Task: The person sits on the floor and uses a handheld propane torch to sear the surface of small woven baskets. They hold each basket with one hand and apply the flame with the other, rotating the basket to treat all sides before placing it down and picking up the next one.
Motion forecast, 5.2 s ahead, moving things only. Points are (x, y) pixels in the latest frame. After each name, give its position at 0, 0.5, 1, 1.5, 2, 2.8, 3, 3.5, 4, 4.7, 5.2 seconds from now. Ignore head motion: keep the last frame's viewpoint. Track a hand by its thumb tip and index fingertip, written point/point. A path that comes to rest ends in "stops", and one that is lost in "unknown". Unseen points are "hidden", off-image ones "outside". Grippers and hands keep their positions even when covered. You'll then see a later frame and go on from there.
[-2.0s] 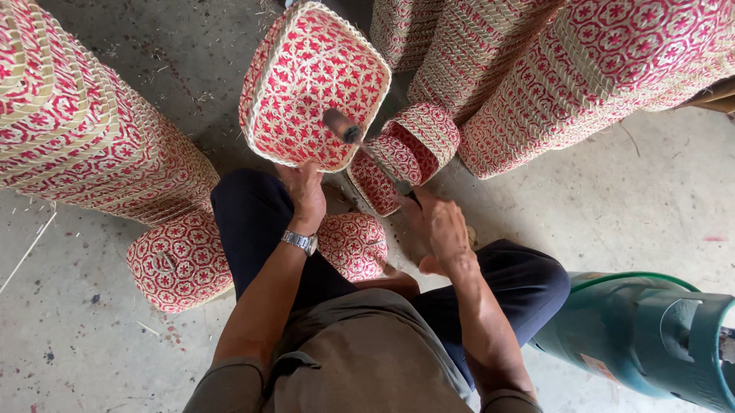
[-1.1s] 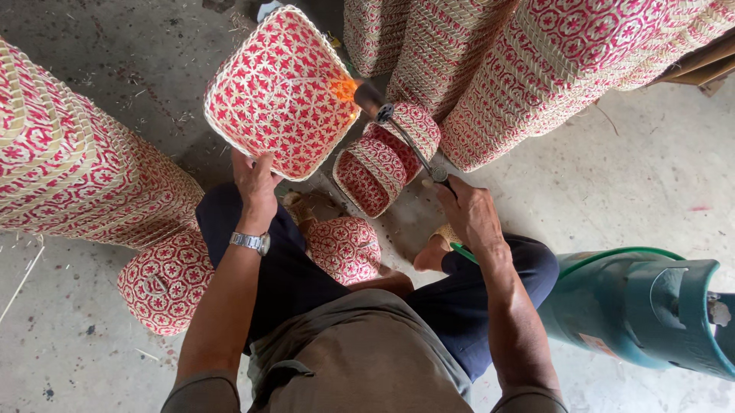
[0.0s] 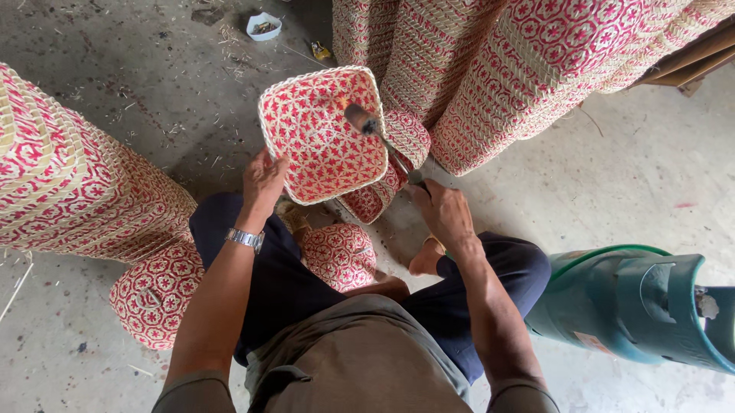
red and cream woven basket with loop handle: (323, 133) (317, 137) (305, 136) (283, 116) (304, 121) (43, 210) (0, 333) (141, 309) (150, 288) stops
propane torch with green hose: (397, 157) (427, 170) (417, 156) (426, 159) (415, 150) (445, 134) (421, 131) (401, 133) (406, 136) (407, 148) (404, 151)
left hand: (286, 157)/(284, 146) (270, 150)/(272, 141) (260, 116)/(251, 88) (279, 97)/(279, 70) (295, 128)/(280, 95) outside outside (96, 349)/(101, 332) (82, 325)/(68, 334) (144, 296)/(136, 298) (156, 304)/(128, 291)
right hand: (413, 188)/(418, 182) (445, 206)/(447, 216) (447, 190)/(453, 214) (455, 196)/(461, 220) (443, 183)/(451, 202) (461, 170)/(457, 185) (439, 170)/(441, 188) (426, 176)/(433, 189) (431, 180)/(434, 190) (428, 190)/(436, 203) (423, 192)/(430, 202)

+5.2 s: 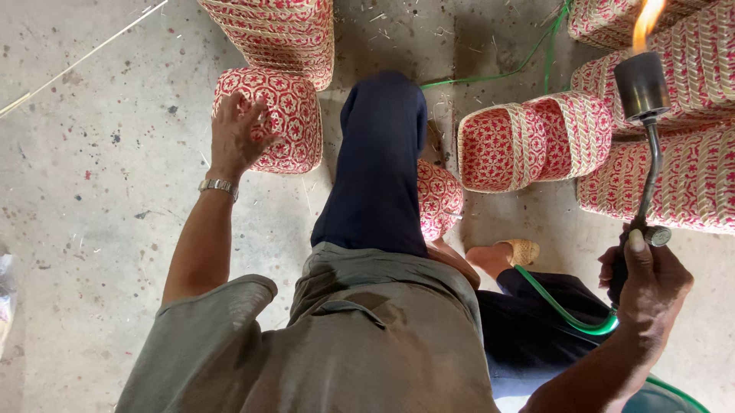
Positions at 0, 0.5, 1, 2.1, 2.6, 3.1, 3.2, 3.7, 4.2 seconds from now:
red and cream woven basket with loop handle: (436, 200) (436, 200) (436, 200) (435, 188) (486, 179) (535, 130) (524, 123) (514, 35) (516, 28)
propane torch with green hose: (651, 178) (637, 179) (639, 181) (679, 183) (678, 189) (672, 172) (664, 164) (615, 215) (621, 218)
left hand: (273, 133)/(262, 105) (266, 112)/(261, 113) (287, 139)/(242, 94) (447, 209)/(445, 209) (494, 172)/(492, 171) (498, 90)/(501, 88) (489, 83)/(492, 80) outside outside
right hand: (636, 232)/(619, 243) (624, 233)/(612, 239) (623, 232)/(608, 242) (652, 230)/(632, 240) (650, 232)/(630, 241) (615, 214)/(603, 234) (612, 213)/(601, 233) (613, 277)/(612, 277) (625, 280)/(624, 274)

